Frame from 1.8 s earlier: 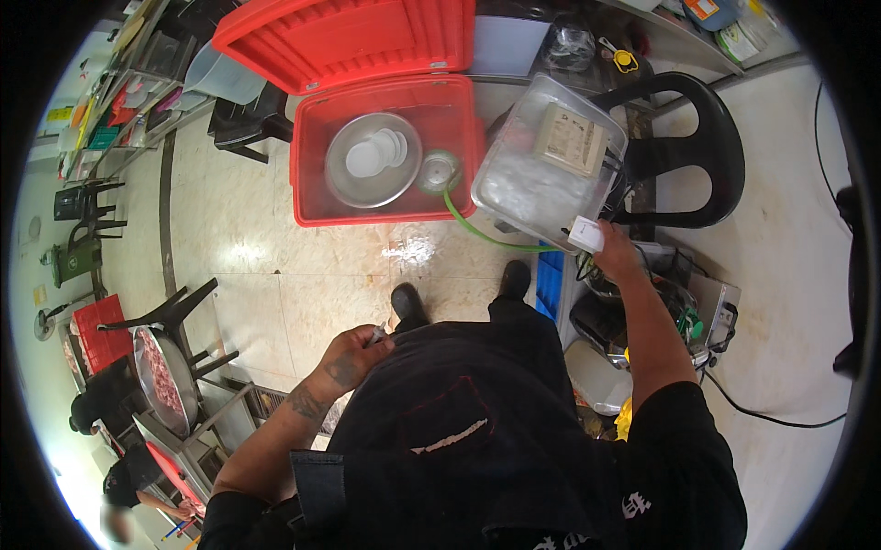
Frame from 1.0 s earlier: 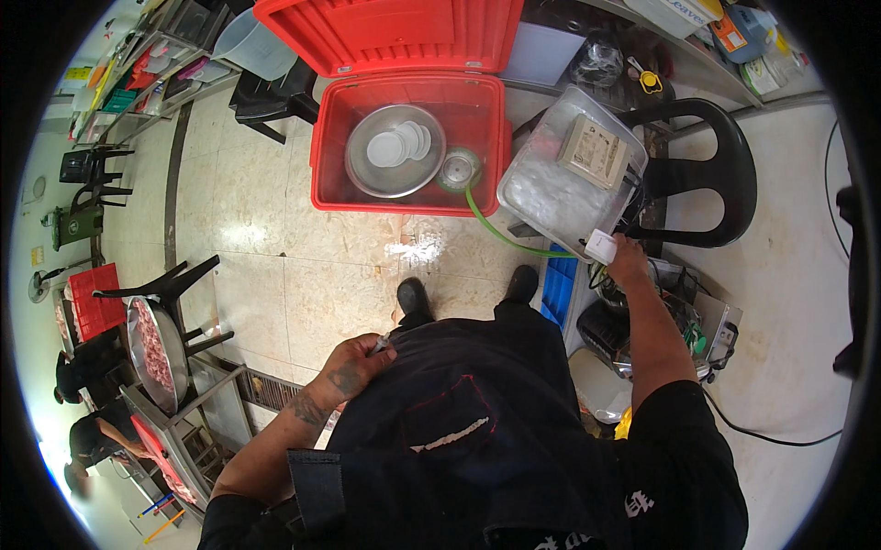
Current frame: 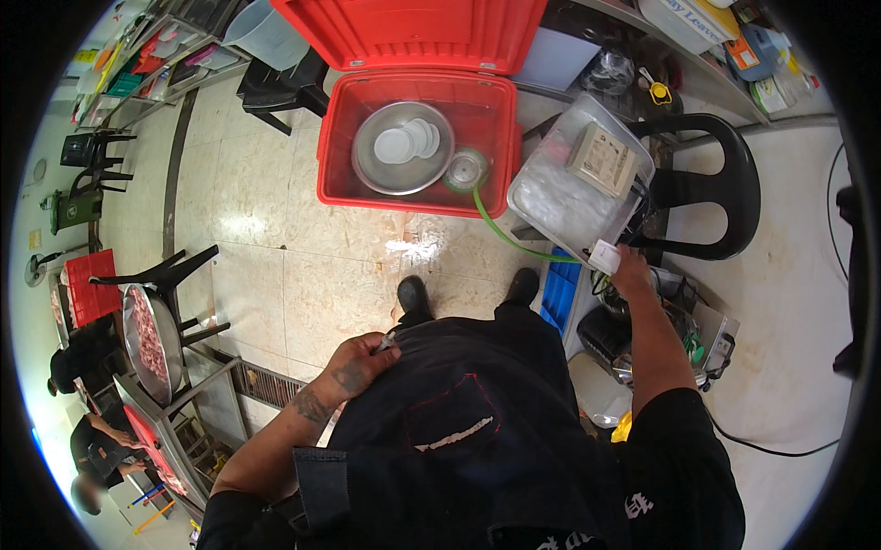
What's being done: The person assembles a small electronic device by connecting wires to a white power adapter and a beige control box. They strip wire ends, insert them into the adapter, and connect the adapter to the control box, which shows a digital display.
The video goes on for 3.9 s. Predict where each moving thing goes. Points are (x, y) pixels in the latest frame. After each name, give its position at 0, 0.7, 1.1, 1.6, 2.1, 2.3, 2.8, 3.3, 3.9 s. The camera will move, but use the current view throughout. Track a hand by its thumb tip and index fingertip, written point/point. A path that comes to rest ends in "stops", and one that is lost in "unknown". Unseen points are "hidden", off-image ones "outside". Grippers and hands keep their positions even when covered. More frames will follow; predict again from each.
small white adapter with black cord: (604, 257) (603, 256) (603, 259) (634, 231) (653, 243) (646, 247) (634, 246) (627, 243) (617, 255)
short translucent tube: (387, 341) (383, 339) (382, 342) (382, 340) (388, 337) (387, 339) (389, 338) (482, 285) (578, 229)
left hand: (399, 353)/(399, 358) (395, 352)/(395, 357) (393, 351)/(393, 358) (394, 352)/(394, 357) (398, 350)/(397, 355) (399, 350)/(398, 355) (399, 348)/(398, 354) (480, 292)/(475, 288) (585, 245)/(584, 235)
right hand: (618, 274)/(621, 248) (619, 276)/(619, 248) (611, 281)/(619, 251) (622, 244)/(635, 243) (642, 251)/(649, 251) (635, 253)/(644, 255) (623, 255)/(632, 256) (623, 264)/(642, 243) (619, 274)/(630, 250)

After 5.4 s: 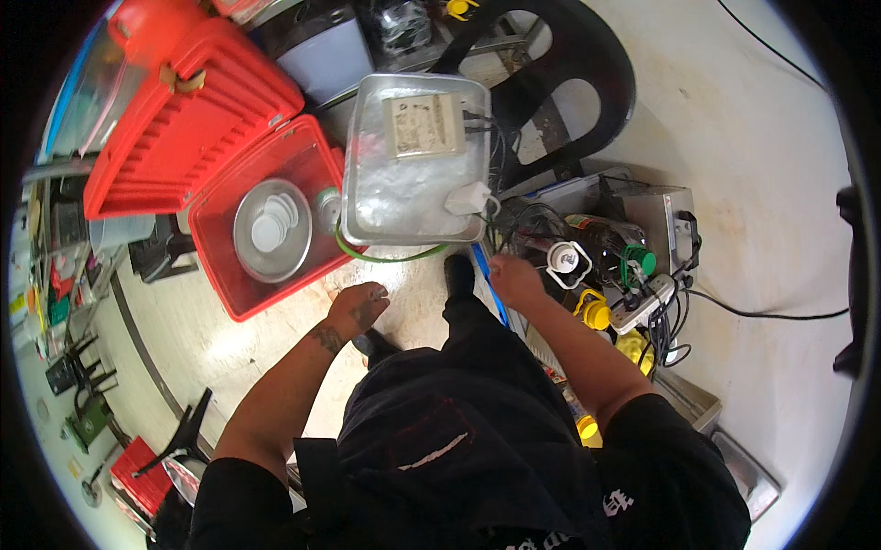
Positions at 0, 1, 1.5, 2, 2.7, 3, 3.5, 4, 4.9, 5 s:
small white adapter with black cord: (467, 199) (474, 192) (470, 206) (481, 199) (481, 165) (495, 153) (493, 161) (489, 141) stops
short translucent tube: hidden (367, 195) (367, 203) hidden hidden hidden (393, 178) (393, 193) stops
left hand: (387, 301)/(382, 293) (453, 218)/(469, 176) (456, 237)/(464, 204) (455, 229)/(477, 198) (456, 207)/(473, 175) (469, 195)/(481, 165) (455, 213)/(469, 180) (456, 219)/(461, 212) stops
right hand: (495, 267)/(494, 258) (485, 241)/(494, 213) (484, 222)/(484, 214) (482, 224)/(481, 220) (492, 227)/(490, 225) (497, 233)/(493, 238) (480, 232)/(482, 233) (478, 222)/(480, 219) stops

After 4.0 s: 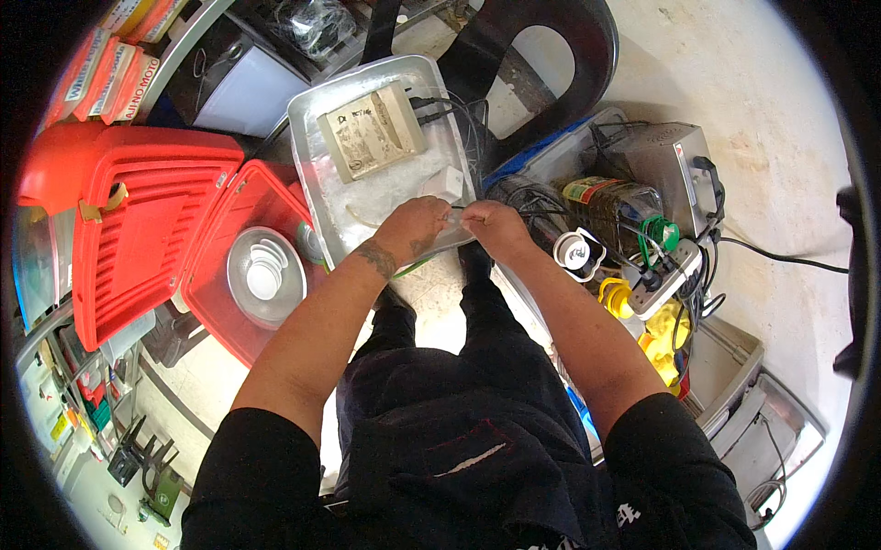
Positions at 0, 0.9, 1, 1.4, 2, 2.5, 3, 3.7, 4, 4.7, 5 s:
small white adapter with black cord: (443, 184) (443, 184) (443, 184) (443, 184) (443, 184) (443, 184) (428, 170) (456, 192) (460, 195) (458, 202) (461, 213)
short translucent tube: (362, 220) (363, 225) (364, 225) (373, 223) (366, 218) (405, 226) (488, 216) (477, 197) (483, 190) (483, 201) (488, 210)
left hand: (440, 226)/(443, 216) (444, 223)/(445, 215) (444, 223)/(446, 215) (449, 222)/(448, 219) (428, 232)/(436, 220) (468, 282)/(466, 276) (426, 187)/(403, 177) (441, 225)/(435, 179) (447, 224)/(443, 177) (447, 230)/(445, 182) (450, 242)/(452, 190)
right hand: (465, 223)/(466, 218) (465, 220)/(466, 218) (465, 220)/(466, 218) (467, 218)/(467, 217) (478, 221)/(477, 221) (423, 237)/(422, 246) (489, 174)/(483, 186) (482, 199)/(482, 194) (492, 192)/(496, 194) (494, 202)/(495, 201) (495, 209)/(497, 206)

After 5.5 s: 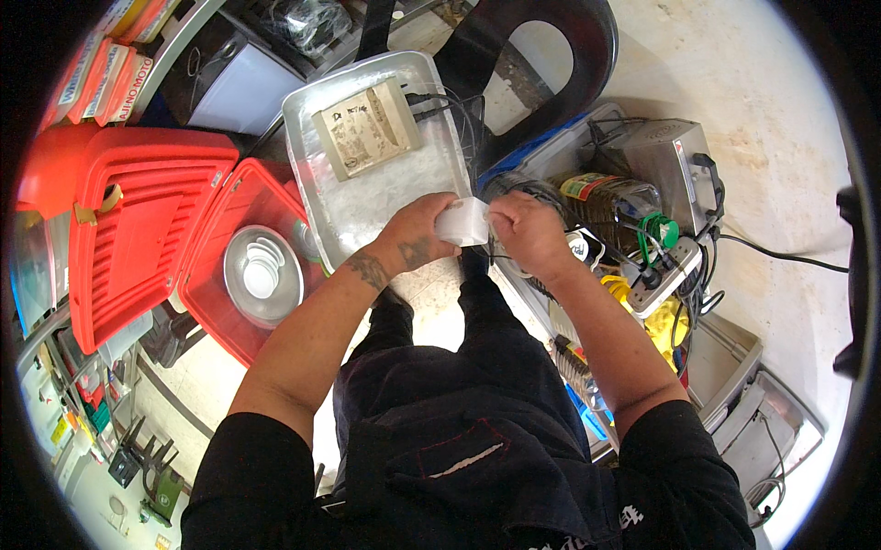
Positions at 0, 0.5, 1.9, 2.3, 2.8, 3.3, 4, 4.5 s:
small white adapter with black cord: (463, 223) (468, 230) (418, 248) (397, 217) (412, 186) (423, 179) (395, 158) (395, 158)
short translucent tube: (490, 216) (494, 226) (420, 289) (399, 266) (405, 250) (429, 236) (376, 221) (368, 203)
left hand: (454, 253)/(454, 200) (459, 261)/(457, 206) (434, 273)/(420, 234) (401, 242)/(388, 202) (404, 217)/(394, 180) (411, 214)/(405, 172) (437, 254)/(436, 234) (417, 213)/(420, 203)
right hand: (494, 217)/(496, 216) (497, 224)/(496, 221) (419, 294)/(429, 259) (462, 258)/(470, 246) (452, 217)/(456, 217) (456, 219)/(458, 220) (466, 213)/(463, 213) (476, 196)/(478, 181)

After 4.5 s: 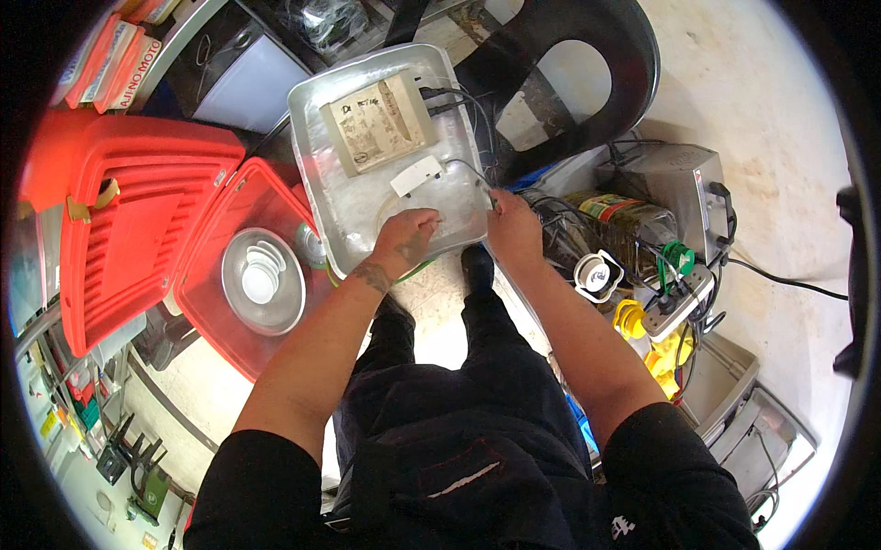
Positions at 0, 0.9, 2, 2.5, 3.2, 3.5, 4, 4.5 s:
left hand: (433, 226)/(435, 216) (449, 217)/(448, 210) (453, 220)/(452, 215) (455, 220)/(452, 212) (456, 226)/(456, 220) (459, 223)/(459, 217) stops
right hand: (494, 212)/(497, 196) (481, 213)/(475, 209) (476, 215)/(473, 210) (477, 213)/(474, 210) (477, 219)/(475, 217) (475, 218)/(474, 217) (474, 218)/(473, 215) (474, 218)/(471, 209)

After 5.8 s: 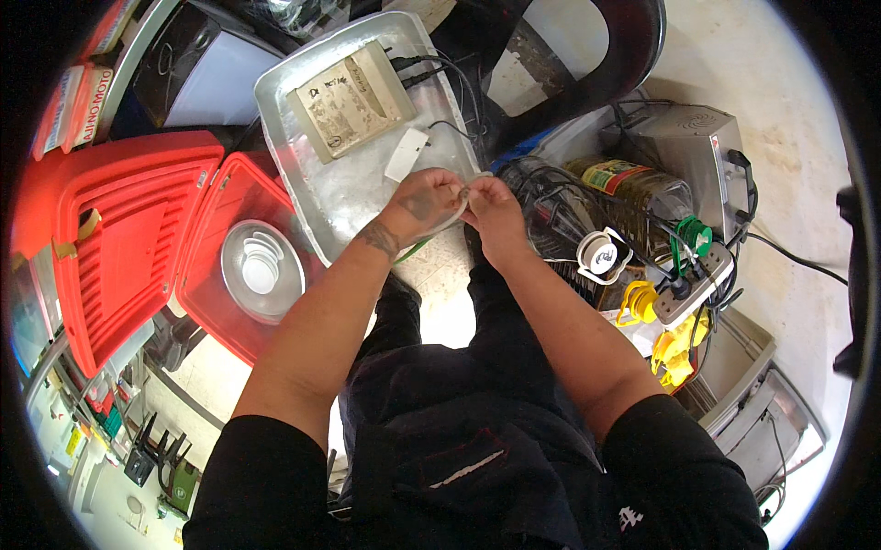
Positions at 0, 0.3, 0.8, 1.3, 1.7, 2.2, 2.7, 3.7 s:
short translucent tube: (452, 217) (456, 205) (456, 200) (444, 194) (436, 198) (415, 277) (423, 280) (416, 293)
left hand: (461, 190)/(463, 191) (459, 194)/(461, 192) (455, 207)/(447, 206) (445, 199)/(443, 196) (434, 205)/(437, 198) (450, 199)/(454, 197) (455, 190)/(449, 187) (457, 154)/(454, 178)
right hand: (470, 191)/(468, 187) (474, 187)/(471, 174) (474, 183)/(479, 179) (484, 180)/(499, 162) (490, 157)/(493, 137) (468, 200)/(468, 177) (465, 191)/(463, 180) (462, 165)/(462, 176)

